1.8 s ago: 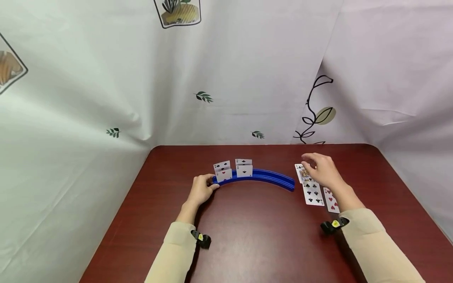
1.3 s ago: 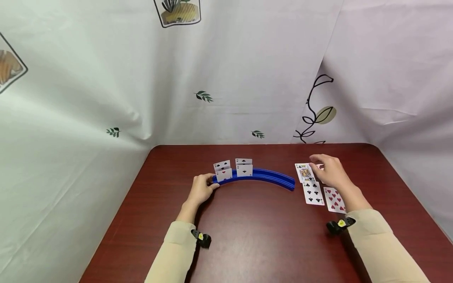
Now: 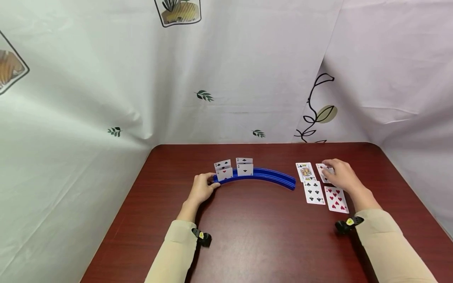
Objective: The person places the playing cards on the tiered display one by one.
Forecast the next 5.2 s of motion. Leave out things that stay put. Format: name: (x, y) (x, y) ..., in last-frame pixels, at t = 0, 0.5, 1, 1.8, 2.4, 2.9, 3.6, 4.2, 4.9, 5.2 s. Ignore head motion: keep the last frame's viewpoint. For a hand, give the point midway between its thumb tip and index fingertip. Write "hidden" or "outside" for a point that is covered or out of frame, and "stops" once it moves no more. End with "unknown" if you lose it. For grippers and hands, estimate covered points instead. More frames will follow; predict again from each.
five of diamonds card: (323, 173) (326, 172) (326, 173) (328, 173) (331, 173) (333, 169) (325, 160) (304, 156) (287, 159) (283, 160)
right hand: (323, 167) (324, 171) (325, 171) (329, 170) (334, 168) (340, 160) (334, 158) (313, 153) (293, 155) (288, 155)

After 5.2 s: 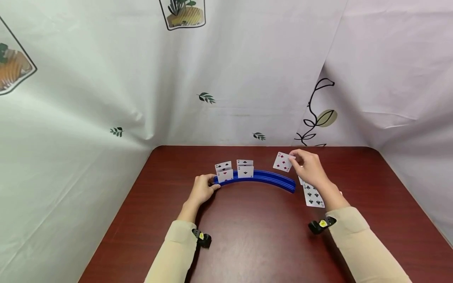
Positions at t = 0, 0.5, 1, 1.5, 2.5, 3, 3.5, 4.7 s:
five of diamonds card: (283, 162) (277, 162) (271, 163) (268, 163) (266, 168) stops
right hand: (289, 158) (281, 158) (275, 159) (271, 160) (269, 169) (280, 172) (288, 172) (313, 177)

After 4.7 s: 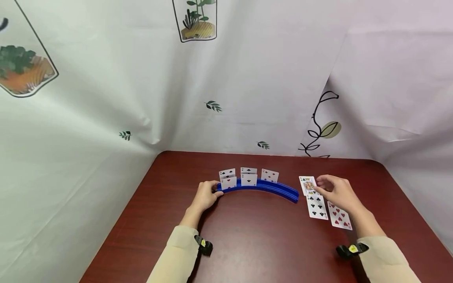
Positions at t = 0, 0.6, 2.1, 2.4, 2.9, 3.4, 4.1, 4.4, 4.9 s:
nine of hearts card: (340, 216) (340, 216) (341, 214) (343, 214) (345, 210) (347, 205) (345, 198) (340, 196) (334, 191)
right hand: (315, 187) (330, 201) (336, 214) (339, 212) (345, 206) (352, 197) (352, 192) (348, 190) (341, 186)

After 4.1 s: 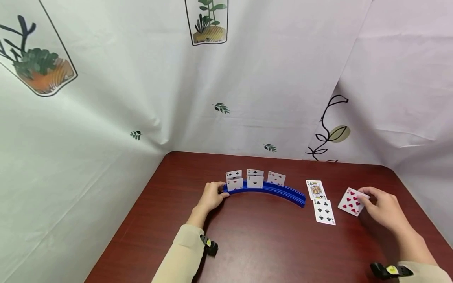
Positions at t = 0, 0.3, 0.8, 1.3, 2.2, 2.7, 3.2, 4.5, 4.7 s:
nine of hearts card: (353, 202) (349, 200) (343, 195) (337, 192) (319, 189) (312, 188) (308, 186) (290, 185) (286, 184)
right hand: (360, 197) (356, 195) (349, 191) (342, 188) (324, 185) (316, 184) (312, 183) (293, 183) (290, 183)

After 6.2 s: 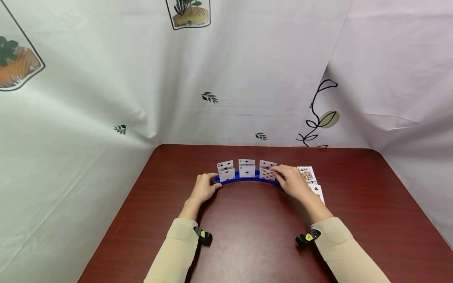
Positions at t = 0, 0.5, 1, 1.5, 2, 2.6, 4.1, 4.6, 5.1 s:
clubs face card: (307, 175) (307, 175) (307, 175) (307, 175) (307, 175) (308, 177) (311, 171) (298, 164) (293, 168)
right hand: (269, 173) (273, 174) (287, 172) (301, 166) (309, 171) (306, 173) (313, 165) (300, 160) (293, 162)

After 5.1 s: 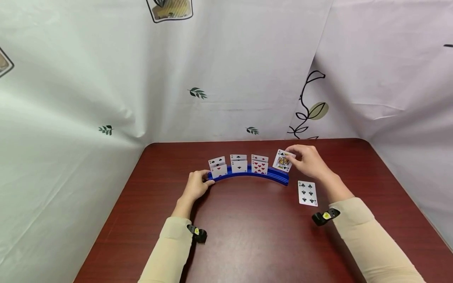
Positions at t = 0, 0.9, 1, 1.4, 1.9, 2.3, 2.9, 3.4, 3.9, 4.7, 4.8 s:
six of clubs card: (308, 193) (308, 193) (308, 193) (308, 193) (308, 193) (308, 193) (308, 195) (302, 181) (290, 175) (283, 172) (282, 172)
right hand: (284, 156) (279, 160) (279, 160) (279, 163) (286, 174) (299, 190) (307, 197) (301, 181) (292, 179) (285, 174) (284, 174)

